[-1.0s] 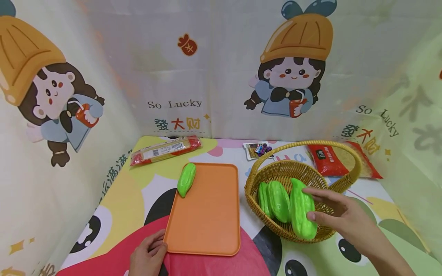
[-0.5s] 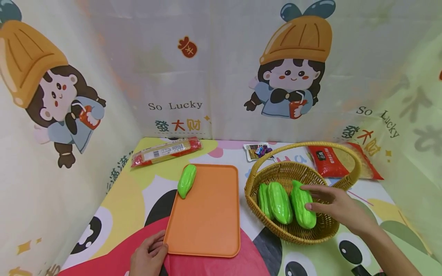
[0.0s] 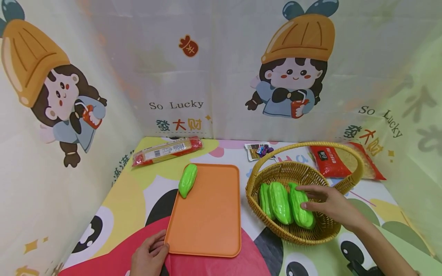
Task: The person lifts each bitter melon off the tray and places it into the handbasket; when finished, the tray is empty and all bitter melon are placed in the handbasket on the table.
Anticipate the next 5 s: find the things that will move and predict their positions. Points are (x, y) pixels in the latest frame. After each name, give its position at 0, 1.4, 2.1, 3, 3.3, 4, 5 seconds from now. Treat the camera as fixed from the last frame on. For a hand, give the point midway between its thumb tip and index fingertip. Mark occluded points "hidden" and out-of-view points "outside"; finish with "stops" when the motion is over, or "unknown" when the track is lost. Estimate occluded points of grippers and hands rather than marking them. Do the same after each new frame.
green toy bitter melon: (188, 179) (188, 179) (188, 179) (186, 179) (187, 180) (186, 181) (212, 203)
right hand: (301, 198) (299, 196) (228, 197) (187, 169) (185, 170) (184, 172) (210, 192)

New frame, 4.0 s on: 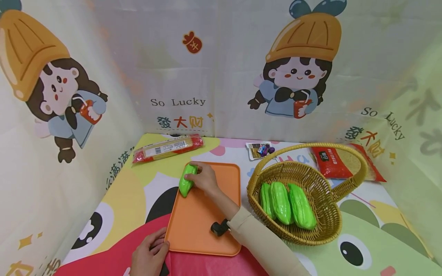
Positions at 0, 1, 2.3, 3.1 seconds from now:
green toy bitter melon: (187, 179) (215, 203) (298, 201) (296, 200)
right hand: (185, 171) (213, 192) (296, 190) (295, 189)

